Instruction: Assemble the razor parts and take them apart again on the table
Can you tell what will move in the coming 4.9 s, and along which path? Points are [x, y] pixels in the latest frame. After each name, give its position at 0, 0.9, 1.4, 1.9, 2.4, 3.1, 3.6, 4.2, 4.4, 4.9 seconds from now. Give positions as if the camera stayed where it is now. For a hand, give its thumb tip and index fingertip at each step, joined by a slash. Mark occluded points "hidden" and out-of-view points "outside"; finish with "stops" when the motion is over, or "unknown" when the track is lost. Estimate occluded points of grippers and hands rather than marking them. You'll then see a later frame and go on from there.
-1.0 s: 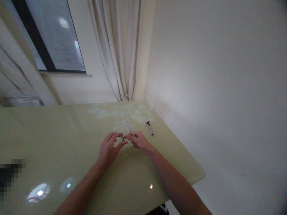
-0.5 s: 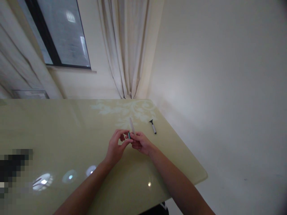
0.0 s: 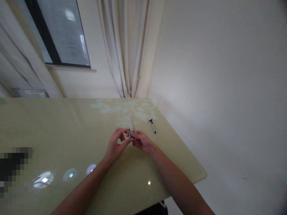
small razor blade cartridge: [130, 134] [129, 134] [130, 134] [130, 134] [127, 135] [122, 129] stops
white toothbrush with dark bristles: [134, 128] [136, 128] [135, 127] [136, 127] [133, 130] [133, 129] [129, 135] [130, 137] [133, 131] [132, 133]
left hand: [131, 137]/[129, 130] [131, 138]/[129, 130] [131, 139]/[130, 129] [130, 137]/[133, 129] [125, 132]/[125, 129] [124, 132]/[123, 124] stops
right hand: [131, 133]/[128, 137] [131, 134]/[133, 136] [131, 133]/[133, 135] [132, 134]/[133, 134] [128, 139]/[128, 139] [132, 129]/[126, 133] [128, 132]/[124, 140] [130, 133]/[127, 140] [132, 130]/[128, 137] [130, 132]/[126, 137]

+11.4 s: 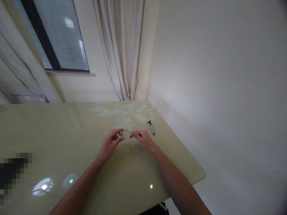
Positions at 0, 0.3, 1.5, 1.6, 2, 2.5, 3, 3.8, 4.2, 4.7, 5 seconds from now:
right hand: [130, 133]/[129, 139] [130, 132]/[130, 139] [130, 135]/[131, 142] [130, 136]/[130, 143] [131, 133]/[131, 141] [131, 134]/[137, 145] [131, 133]/[139, 142] [130, 136]/[139, 142] [128, 135]/[137, 142] stops

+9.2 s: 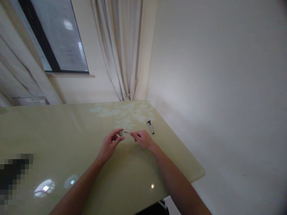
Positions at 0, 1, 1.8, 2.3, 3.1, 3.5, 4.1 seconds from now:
small razor blade cartridge: [122, 133] [121, 133] [123, 134] [123, 134] [123, 134] [124, 136] [142, 132]
white toothbrush with dark bristles: [134, 134] [134, 134] [132, 136] [133, 134] [132, 136] [133, 134] [161, 119]
left hand: [124, 136]/[123, 130] [123, 136]/[122, 129] [125, 137]/[124, 130] [125, 137]/[124, 130] [125, 137]/[124, 130] [126, 139]/[126, 132] [141, 135]/[142, 130]
right hand: [129, 133]/[135, 142] [129, 133]/[135, 142] [129, 134]/[135, 142] [130, 134]/[136, 142] [130, 134]/[135, 142] [130, 133]/[136, 142] [158, 119]/[153, 119]

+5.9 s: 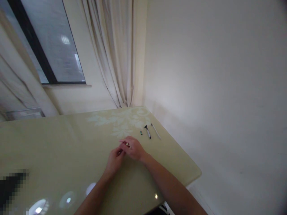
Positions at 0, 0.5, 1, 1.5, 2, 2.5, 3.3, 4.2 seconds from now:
small razor blade cartridge: [141, 133] [141, 133] [141, 133] [141, 133] [132, 138] [93, 145] hidden [92, 143]
black and silver razor handle: [148, 132] [148, 132] [148, 132] [147, 130] [147, 131] [145, 131] [101, 140] [103, 142]
left hand: [126, 149]/[129, 150] [121, 154]/[128, 153] [126, 150]/[129, 151] [141, 136]/[137, 129] [129, 140]/[129, 136] [95, 145]/[93, 143] unknown
right hand: [122, 143]/[120, 141] [118, 150]/[115, 148] [120, 146]/[122, 146] [150, 128]/[149, 129] [148, 133]/[147, 131] [147, 134]/[146, 132] [102, 144]/[102, 140] [149, 127]/[148, 125]

